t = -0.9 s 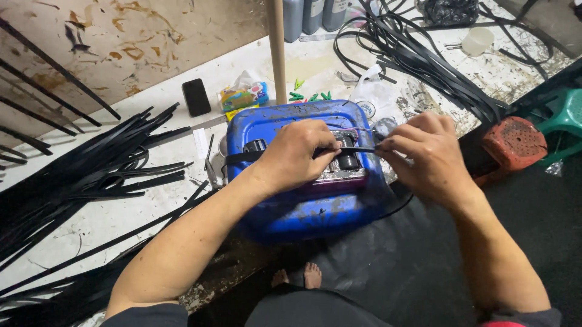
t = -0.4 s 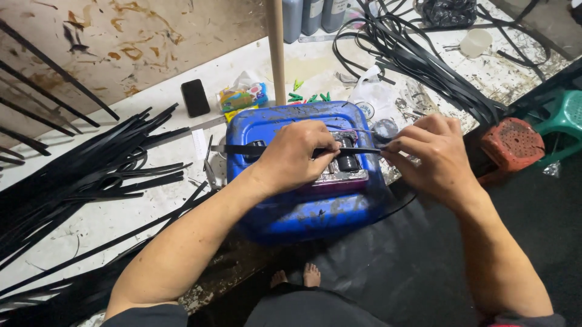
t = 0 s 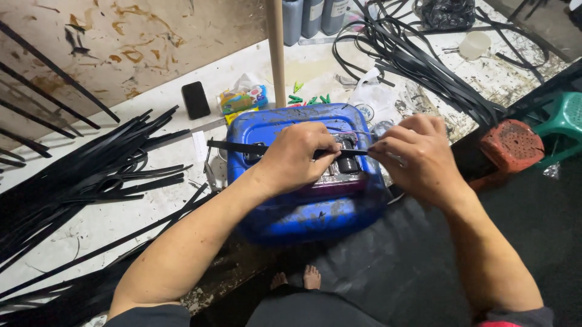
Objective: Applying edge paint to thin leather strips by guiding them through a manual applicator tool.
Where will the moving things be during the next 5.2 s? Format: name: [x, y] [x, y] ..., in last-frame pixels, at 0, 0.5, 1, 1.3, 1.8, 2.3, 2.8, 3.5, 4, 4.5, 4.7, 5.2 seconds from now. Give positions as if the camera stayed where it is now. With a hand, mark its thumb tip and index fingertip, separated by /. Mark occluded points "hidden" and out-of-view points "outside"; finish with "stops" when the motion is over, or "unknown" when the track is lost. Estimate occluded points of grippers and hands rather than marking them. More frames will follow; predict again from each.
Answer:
thin black leather strip: [353, 152] [357, 152] [358, 152] [346, 154] [350, 152] [355, 151] [358, 151] [380, 149] [398, 147] [404, 140] [404, 137] [398, 139]
left hand: [332, 153]/[332, 156] [332, 154]/[332, 157] [333, 155]/[333, 157] [333, 154]/[333, 156] [332, 152]/[333, 155] [331, 152]/[333, 154] [330, 152]/[332, 154] [336, 140]/[342, 147] [353, 137]/[359, 144] [368, 143]/[375, 141] [369, 141]/[376, 138] [372, 144]/[377, 141]
right hand: [372, 153]/[377, 154] [379, 153]/[382, 154] [379, 156]/[384, 155] [357, 152]/[363, 154] [365, 151]/[371, 153] [374, 151]/[379, 152] [381, 149]/[387, 153] [412, 141]/[412, 154] [442, 143]/[437, 154] [449, 131]/[453, 146] [453, 139]/[452, 144] [463, 198]/[445, 153]

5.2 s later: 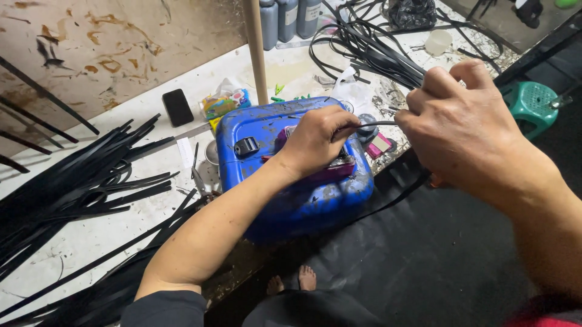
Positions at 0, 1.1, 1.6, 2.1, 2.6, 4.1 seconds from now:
thin black leather strip: [377, 123] [445, 214] [408, 276] outside outside outside
left hand: [354, 130]/[358, 126] [463, 224]/[462, 234] [443, 302]/[440, 298] outside outside outside
right hand: [439, 171]/[420, 130] [479, 226]/[470, 233] [439, 264]/[425, 272] [392, 312]/[395, 318] [401, 314]/[397, 321] [434, 325]/outside

